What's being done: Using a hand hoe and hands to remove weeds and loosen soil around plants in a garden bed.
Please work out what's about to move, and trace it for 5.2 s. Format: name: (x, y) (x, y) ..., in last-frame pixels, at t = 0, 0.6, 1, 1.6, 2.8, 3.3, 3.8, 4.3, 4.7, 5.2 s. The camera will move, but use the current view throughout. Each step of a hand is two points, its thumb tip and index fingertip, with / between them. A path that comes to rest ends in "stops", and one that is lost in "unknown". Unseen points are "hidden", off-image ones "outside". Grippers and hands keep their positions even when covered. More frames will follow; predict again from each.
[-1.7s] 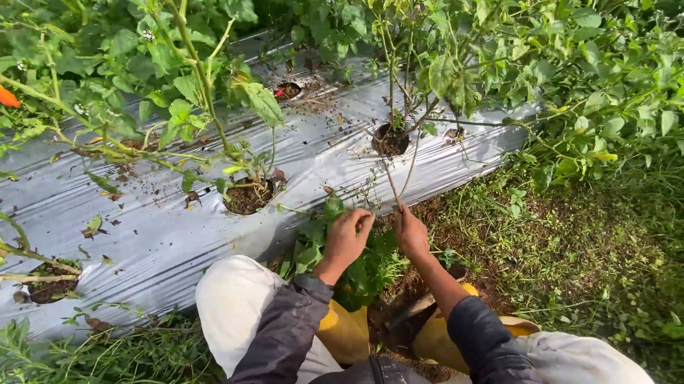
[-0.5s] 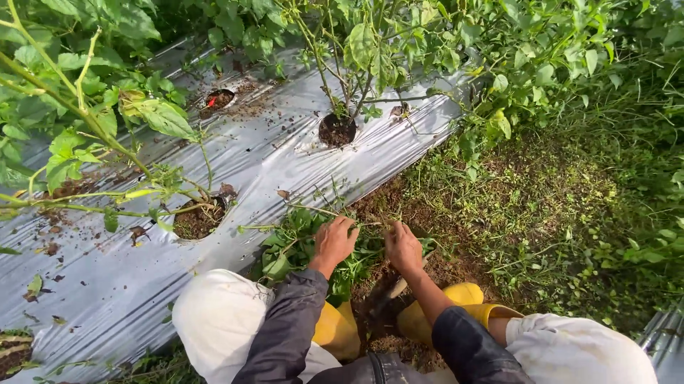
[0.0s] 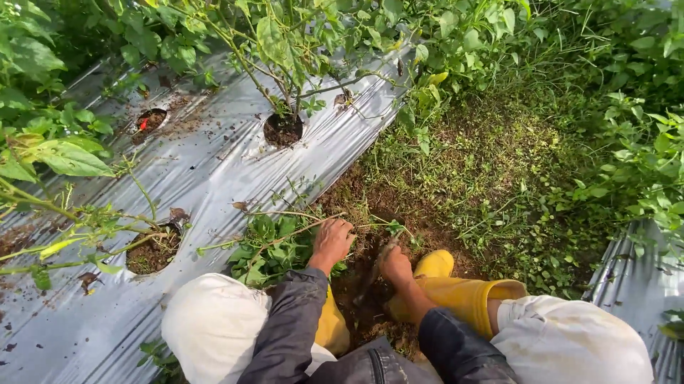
hand hoe with wooden handle: (383, 261) (401, 247) (413, 248) (476, 257) (561, 298) (557, 311) (552, 299) (577, 290) (579, 295) (550, 305)
left hand: (353, 234)/(352, 230) (358, 248)/(359, 235) (394, 229)/(390, 229) (413, 238)/(413, 237) (490, 276)/(492, 270) (490, 291)/(494, 283) (494, 292)/(496, 287) (492, 294)/(493, 289) stops
right hand: (380, 253)/(396, 247) (389, 257)/(399, 265) (399, 262)/(409, 268) (446, 274)/(456, 279) (528, 329)/(555, 334) (524, 345)/(548, 356) (519, 334)/(545, 344) (539, 329)/(561, 336) (538, 332)/(565, 342) (525, 335)/(550, 343)

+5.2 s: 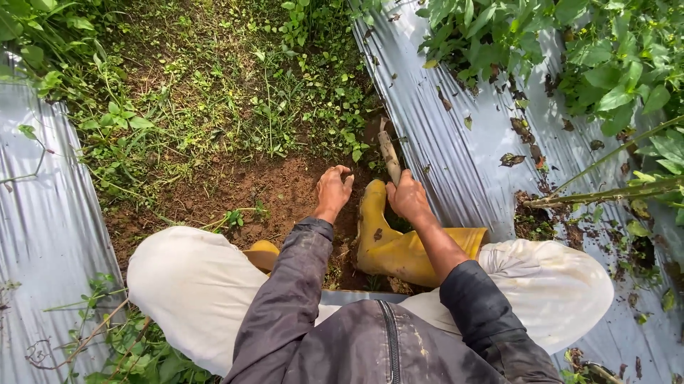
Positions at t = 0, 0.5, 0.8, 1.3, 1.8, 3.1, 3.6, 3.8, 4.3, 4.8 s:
hand hoe with wooden handle: (388, 151) (389, 166) (397, 155) (389, 173) (391, 180) (390, 191) (366, 128) (378, 111) (361, 147) (366, 142)
left hand: (351, 177)/(348, 172) (349, 176)/(347, 171) (348, 176)/(347, 170) (349, 179)/(348, 174) (357, 183)/(355, 174) (345, 171)/(346, 170) (333, 170)/(334, 168) (336, 178)/(337, 175) stops
right hand: (391, 184)/(409, 173) (395, 202)/(410, 191) (400, 194)/(412, 185) (395, 206)/(408, 198) (394, 218)/(408, 210) (395, 229)/(409, 220) (371, 166)/(385, 158) (371, 157)/(384, 149) (367, 183)/(382, 170) (372, 177)/(384, 170)

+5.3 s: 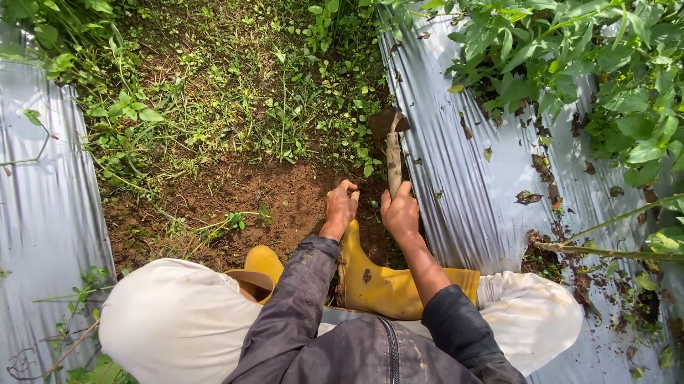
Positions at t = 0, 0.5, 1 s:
hand hoe with wooden handle: (393, 153) (400, 184) (388, 144)
right hand: (388, 194)/(403, 185) (393, 224)/(414, 214) (388, 179)/(409, 168)

